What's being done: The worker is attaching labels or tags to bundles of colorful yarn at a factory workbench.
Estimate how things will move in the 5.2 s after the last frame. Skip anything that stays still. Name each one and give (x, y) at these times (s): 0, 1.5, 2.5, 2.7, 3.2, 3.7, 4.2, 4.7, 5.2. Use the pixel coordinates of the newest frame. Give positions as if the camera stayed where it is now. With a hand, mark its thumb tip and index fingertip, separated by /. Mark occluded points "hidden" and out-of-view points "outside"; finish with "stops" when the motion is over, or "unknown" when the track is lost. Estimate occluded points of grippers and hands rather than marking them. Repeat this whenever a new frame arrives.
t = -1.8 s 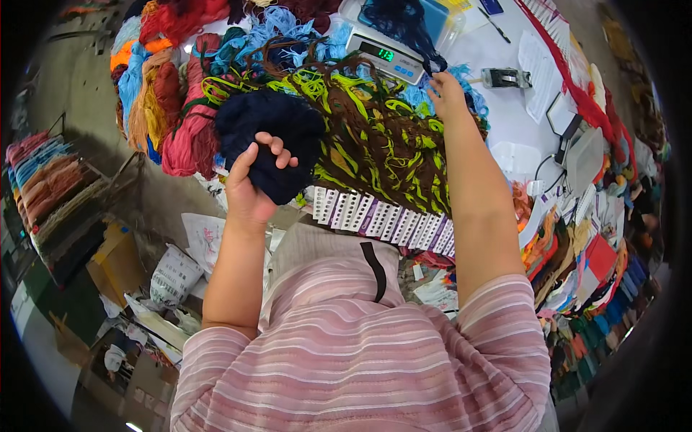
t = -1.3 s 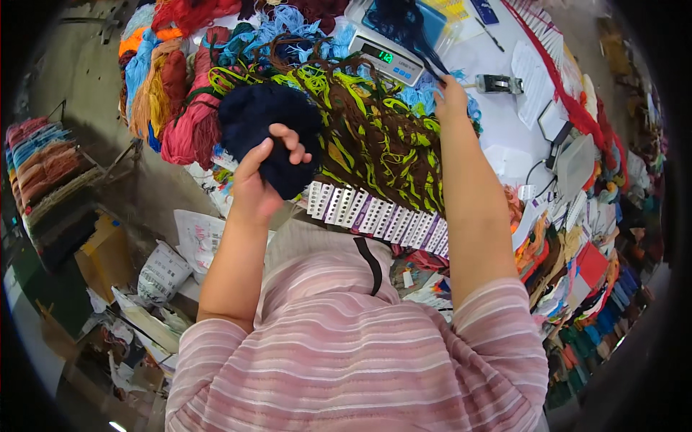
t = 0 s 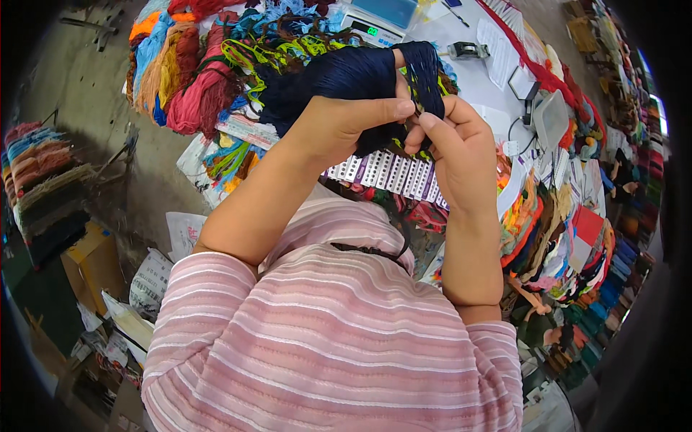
large navy yarn bundle: (341, 86) (332, 88) (340, 69) (341, 66) (359, 63) (274, 84) (207, 49) (274, 61) (280, 57)
small navy yarn skein: hidden hidden hidden hidden (434, 50) (462, 130) (510, 179) (543, 22) (390, 9)
left hand: (411, 109)/(412, 87) (376, 60)/(422, 49) (400, 91)/(420, 57) (401, 90)/(421, 59) (390, 82)/(431, 74) (127, 52)/(131, 69) (121, 21)/(131, 9) (273, 54)/(277, 64) (279, 64)/(282, 73)
right hand: (424, 117)/(420, 117) (393, 105)/(397, 82) (410, 93)/(410, 89) (417, 87)/(417, 84) (463, 53)/(450, 63) (536, 144)/(538, 153) (572, 186)/(570, 190) unknown

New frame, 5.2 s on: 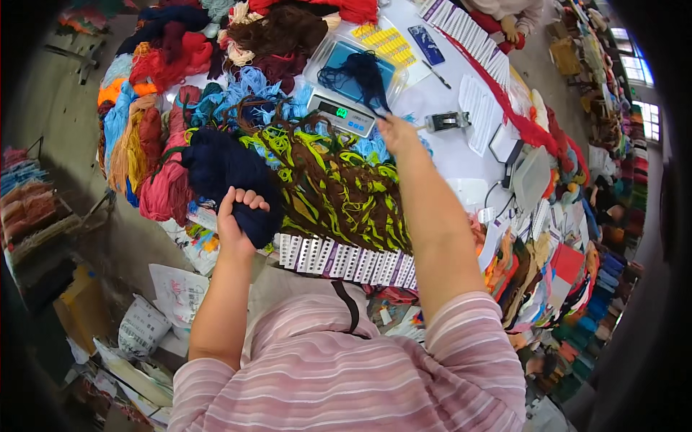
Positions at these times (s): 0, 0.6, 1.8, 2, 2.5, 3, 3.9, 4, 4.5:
large navy yarn bundle: (232, 178) (233, 177) (265, 258) (271, 319) (265, 368) (263, 303) (256, 292) (269, 288) (198, 234)
small navy yarn skein: (359, 76) (355, 76) (357, 214) (396, 216) hidden hidden hidden hidden hidden
small navy yarn skein: hidden hidden hidden hidden hidden hidden (360, 217) (368, 217) (447, 225)
left hand: (233, 187)/(237, 199) (254, 189)/(259, 196) (288, 241)/(312, 258) (251, 287)/(287, 310) (227, 349)/(292, 361) (314, 339)/(348, 291) (294, 315)/(345, 257) (289, 314)/(328, 299) (46, 255)/(41, 248)
right hand: (390, 112)/(386, 115) (387, 126)/(389, 125) (400, 234)/(370, 241) (452, 248)/(411, 228) (353, 312)/(366, 299) (332, 319)/(339, 310) (360, 293)/(354, 286) (423, 261)/(418, 278) (558, 237)/(556, 235)

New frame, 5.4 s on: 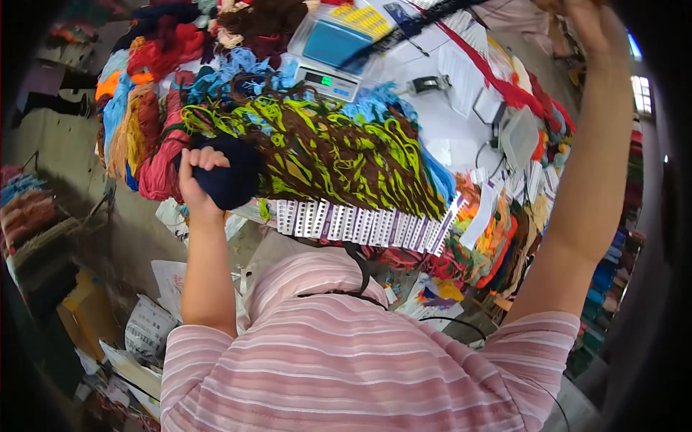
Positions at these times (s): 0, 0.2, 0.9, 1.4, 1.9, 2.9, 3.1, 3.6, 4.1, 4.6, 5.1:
large navy yarn bundle: (225, 173) (220, 171) (228, 145) (231, 145) (235, 158) (268, 206) (254, 222) (271, 230) (277, 216) (268, 196) (257, 205)
small navy yarn skein: (409, 28) (331, 18) (333, 44) (333, 44) (330, 47) (366, 166) (399, 136) (378, 106) hidden hidden hidden
left hand: (184, 150)/(190, 167) (188, 155)/(194, 171) (211, 140)/(219, 148) (214, 148)/(224, 155) (291, 145)/(307, 139) (314, 224)/(363, 158) (310, 215)/(359, 204) (268, 183)/(301, 170) (298, 177)/(354, 165) (322, 223)/(353, 173) (302, 219)/(340, 189)

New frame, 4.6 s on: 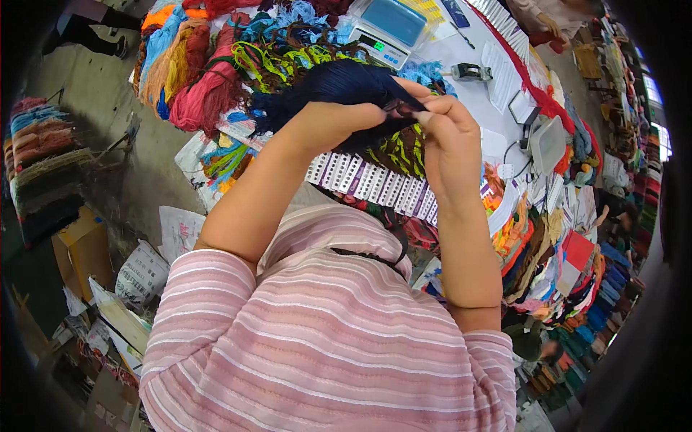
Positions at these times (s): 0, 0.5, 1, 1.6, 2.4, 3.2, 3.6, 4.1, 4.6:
large navy yarn bundle: (335, 92) (329, 87) (275, 110) (224, 71) (283, 68) (291, 61) (288, 62) (304, 62) (305, 73)
small navy yarn skein: hidden (407, 80) (464, 145) (535, 175) (389, 7) (392, 21) (395, 22) (384, 62) (402, 89)
left hand: (390, 116)/(420, 86) (371, 107)/(411, 89) (104, 83)/(102, 54) (159, 20)/(163, 7) (259, 56)/(261, 49) (264, 54)/(268, 46) (277, 58)/(283, 51) (336, 36)/(367, 32) (354, 72)/(384, 56)
right hand: (422, 114)/(422, 112) (437, 92)/(422, 103) (540, 163)/(539, 165) (587, 167)/(581, 160) (436, 27)/(434, 32) (416, 66)/(422, 67) (423, 64)/(420, 65) (359, 73)/(357, 66) (385, 95)/(378, 98)

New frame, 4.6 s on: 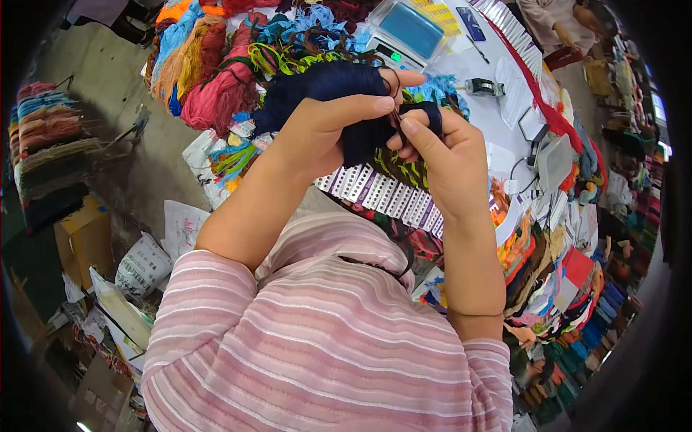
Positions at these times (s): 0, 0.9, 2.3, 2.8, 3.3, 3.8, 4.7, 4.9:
large navy yarn bundle: (333, 92) (343, 94) (379, 153) (382, 159) (384, 156) (384, 153) (389, 173) (397, 185)
small navy yarn skein: (424, 111) (440, 117) (448, 163) (456, 170) (454, 167) (451, 166) (510, 176) (481, 139)
left hand: (385, 98)/(412, 79) (385, 123)/(423, 94) (439, 184)/(447, 148) (442, 193)/(444, 181) (441, 192)/(458, 155) (441, 189)/(455, 151) (411, 138)/(451, 124) (405, 140)/(455, 141)
right hand: (410, 120)/(402, 121) (422, 132)/(422, 129) (438, 184)/(433, 182) (448, 191)/(441, 188) (447, 188)/(441, 183) (445, 185)/(439, 182) (531, 165)/(509, 148) (505, 133)/(469, 133)

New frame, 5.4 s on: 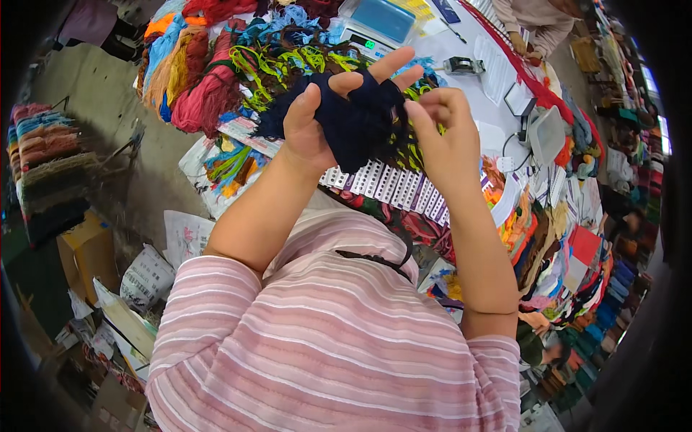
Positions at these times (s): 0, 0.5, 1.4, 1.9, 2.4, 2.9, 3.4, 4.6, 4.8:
large navy yarn bundle: (348, 119) (350, 116) (344, 84) (338, 76) (358, 122) (318, 104) (311, 86) (257, 99) (250, 112)
small navy yarn skein: hidden hidden hidden hidden hidden (369, 103) (374, 79) (456, 134) (469, 159)
left hand: (303, 84)/(355, 62) (339, 56)/(411, 52) (334, 31)/(370, 14) (286, 12)/outside (324, 124)/(449, 119) (348, 113)/(394, 74) (352, 109)/(383, 60) (126, 100)/(125, 90) (67, 127)/(68, 109)
right hand: (408, 107)/(411, 101) (395, 119)/(389, 103) (436, 258)/(440, 255) (427, 311)/(431, 302) (387, 141)/(399, 115) (380, 136)/(383, 132) (385, 99)/(383, 91) (540, 132)/(540, 134) (556, 173)/(555, 173)

